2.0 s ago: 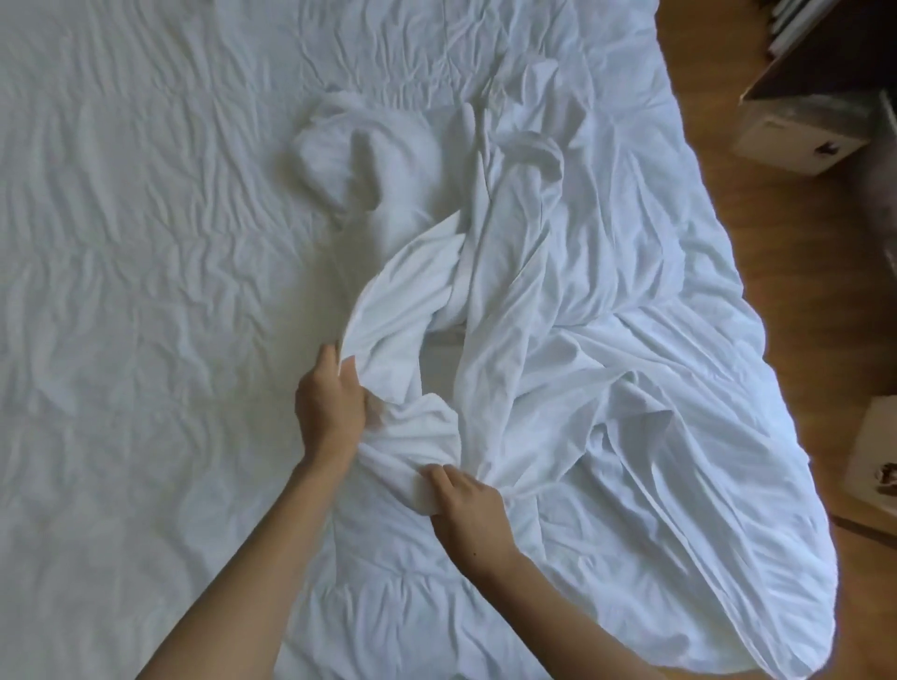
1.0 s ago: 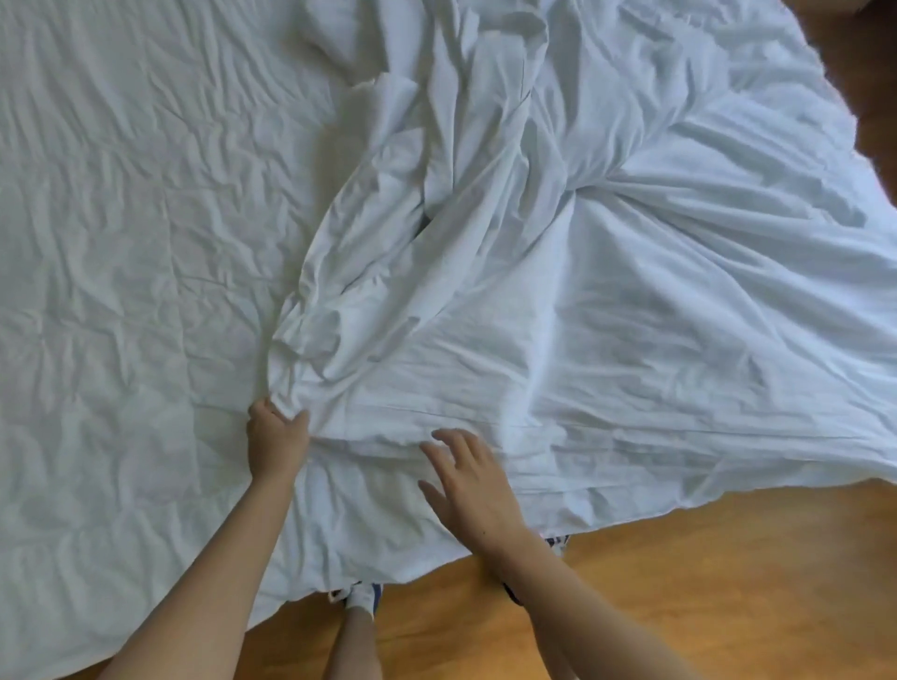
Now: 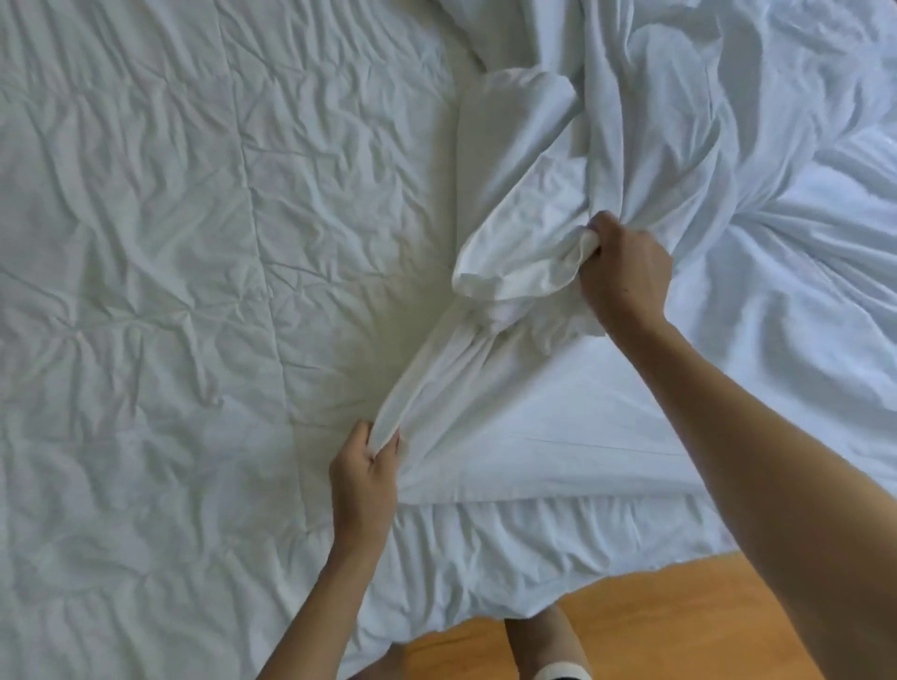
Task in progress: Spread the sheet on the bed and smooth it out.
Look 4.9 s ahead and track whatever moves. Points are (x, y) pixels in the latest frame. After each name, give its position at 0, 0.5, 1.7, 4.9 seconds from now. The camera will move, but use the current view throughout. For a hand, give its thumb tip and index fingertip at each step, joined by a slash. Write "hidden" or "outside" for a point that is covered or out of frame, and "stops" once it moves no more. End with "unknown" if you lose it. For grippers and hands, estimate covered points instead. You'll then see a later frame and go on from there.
white bed sheet: (687, 224) (701, 219) (701, 193) (592, 85)
left hand: (394, 425)/(397, 443) (385, 430)/(390, 464) (558, 91)/(560, 66) (448, 41)/outside
right hand: (604, 241)/(592, 233) (747, 205)/(730, 198) (656, 280)/(681, 254) (632, 81)/(666, 49)

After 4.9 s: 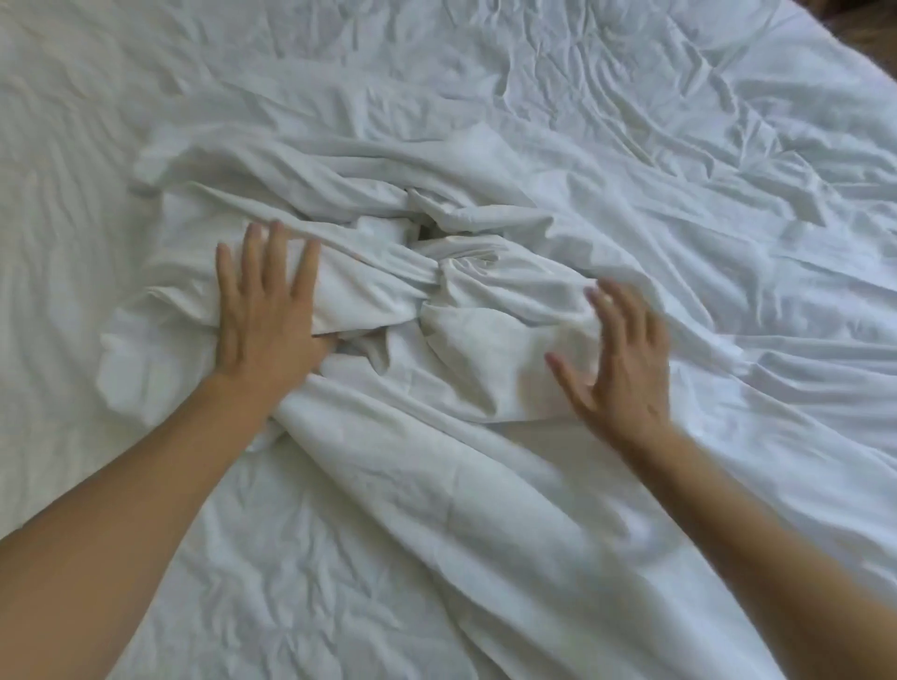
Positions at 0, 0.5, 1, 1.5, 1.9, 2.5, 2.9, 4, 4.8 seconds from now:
white bed sheet: (519, 322) (426, 280) (482, 318) (510, 361) (539, 476) outside (581, 593) (629, 593) (603, 626)
left hand: (334, 330)/(303, 244) outside (367, 454)/(370, 415) (442, 557)/(417, 513) (427, 666)/(445, 636) outside/(308, 669) outside outside outside
right hand: (549, 344)/(586, 290) (458, 351)/(474, 377) (472, 373)/(488, 371) (498, 633)/(490, 592) outside outside outside outside outside

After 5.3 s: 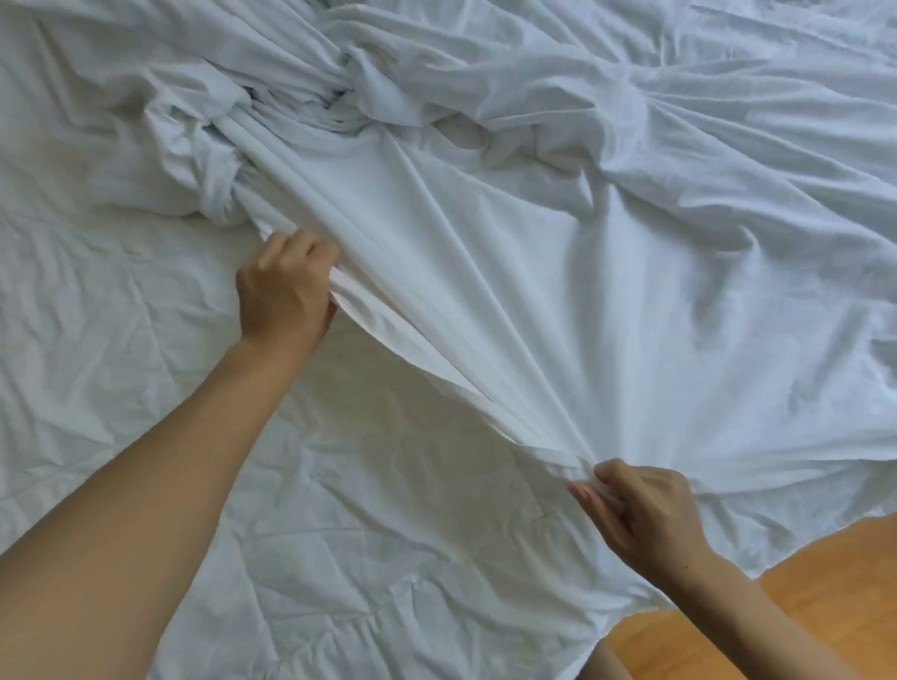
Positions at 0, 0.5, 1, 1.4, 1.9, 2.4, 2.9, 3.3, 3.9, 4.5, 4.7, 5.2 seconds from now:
white bed sheet: (547, 189) (514, 163) (427, 217) (324, 244) (225, 274) (271, 285) (317, 247) (242, 325) (254, 314) (103, 401) (63, 439) (187, 357)
left hand: (305, 287)/(320, 277) (204, 204)/(220, 185) (216, 559)/(225, 574) (228, 535)/(239, 512) (258, 594)/(226, 606) (303, 622)/(286, 588) (271, 420)/(263, 455) (65, 567)/(85, 596) (165, 488)/(170, 501) outside outside (157, 501)/(179, 512)
right hand: (579, 468)/(609, 487) (568, 466)/(598, 469) (528, 489)/(548, 448) (182, 448)/(138, 392) (38, 99)/(82, 125) (109, 245)/(196, 266) (209, 350)/(190, 326) (123, 221)/(68, 185) (125, 503)/(138, 463) outside/(3, 241) outside (52, 561)/(102, 506)

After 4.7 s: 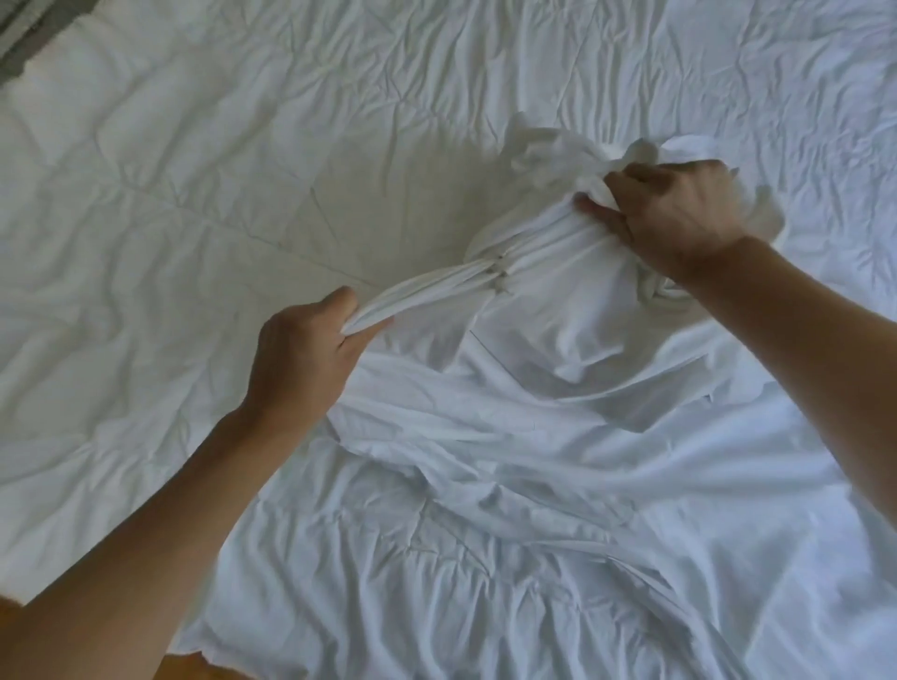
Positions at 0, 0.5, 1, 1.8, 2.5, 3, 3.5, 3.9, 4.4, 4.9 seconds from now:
white bed sheet: (631, 365) (647, 357) (656, 389) (682, 404) (650, 398) (648, 386) (608, 382) (610, 365) (592, 317) (567, 354)
left hand: (392, 318)/(337, 337) (456, 381)/(438, 393) (434, 348)/(432, 375) (436, 389)/(427, 411) (392, 370)/(366, 404) (365, 353)/(363, 393) (236, 379)/(214, 397) (462, 340)/(428, 320) (150, 304)/(139, 329) (215, 368)/(153, 359)
right hand: (584, 182)/(629, 195) (463, 383)/(491, 373) (593, 258)/(636, 235) (472, 357)/(494, 329) (494, 304)/(505, 353) (572, 289)/(558, 303) (817, 245)/(803, 265) (444, 340)/(475, 271) (800, 167)/(837, 176) (365, 442)/(375, 405)

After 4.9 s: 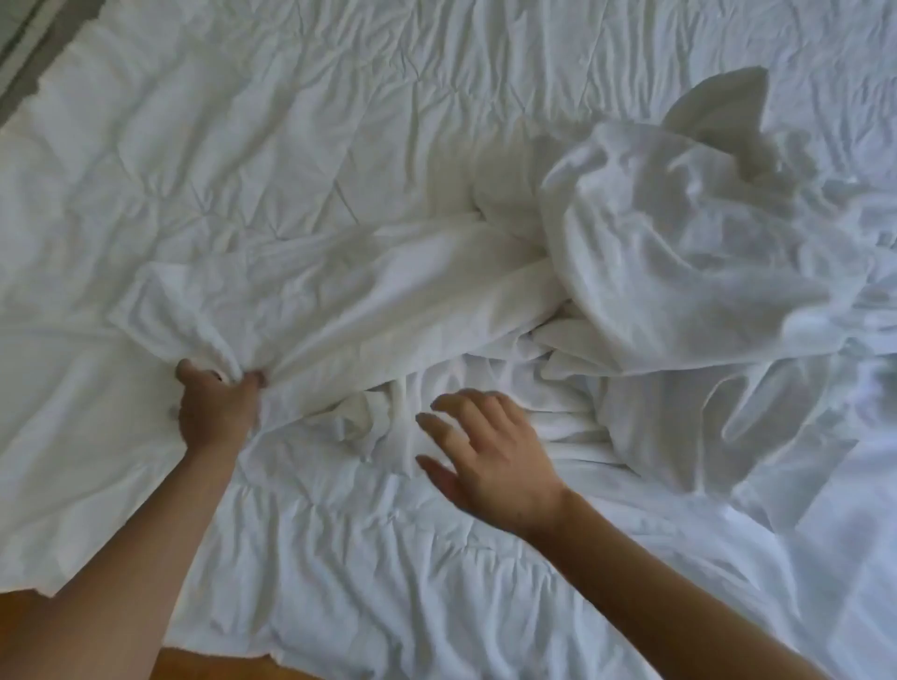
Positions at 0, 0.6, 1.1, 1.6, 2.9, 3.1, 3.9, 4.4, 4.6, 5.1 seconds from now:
white bed sheet: (617, 336) (583, 361) (482, 418) (319, 421) (28, 473) (25, 480) (26, 482) (7, 481) (18, 481) outside
left hand: (256, 376)/(195, 372) (238, 390)/(218, 380) (109, 442)/(98, 427) (148, 329)/(146, 325) outside outside outside outside outside outside
right hand: (419, 448)/(428, 408) (413, 535)/(437, 536) (393, 647)/(425, 574) (168, 519)/(160, 517) outside outside outside outside outside outside

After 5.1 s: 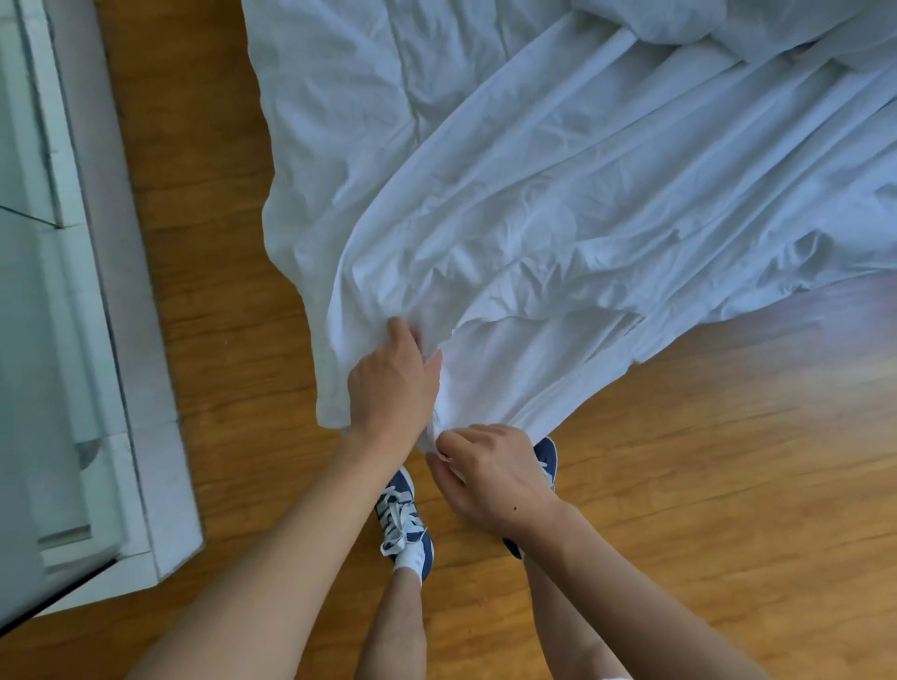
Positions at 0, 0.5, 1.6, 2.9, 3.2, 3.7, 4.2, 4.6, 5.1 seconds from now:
white bed sheet: (610, 175) (607, 185) (585, 194) (559, 197) (553, 200) (635, 175) (666, 176) (674, 173) (670, 167)
left hand: (438, 338)/(411, 337) (413, 374)/(406, 357) (333, 298)/(343, 288) (320, 332)/(323, 357) (270, 331)/(277, 355) (304, 352)/(281, 327) (570, 309)/(581, 279) (581, 261)/(566, 269) (588, 280)/(571, 294)
right hand: (435, 451)/(459, 464) (434, 465)/(438, 467) (461, 494)/(464, 502) (493, 414)/(492, 392) (461, 369)/(464, 335) (644, 315)/(681, 311) (645, 317)/(632, 333) (626, 319)/(669, 322) (640, 316)/(678, 296)

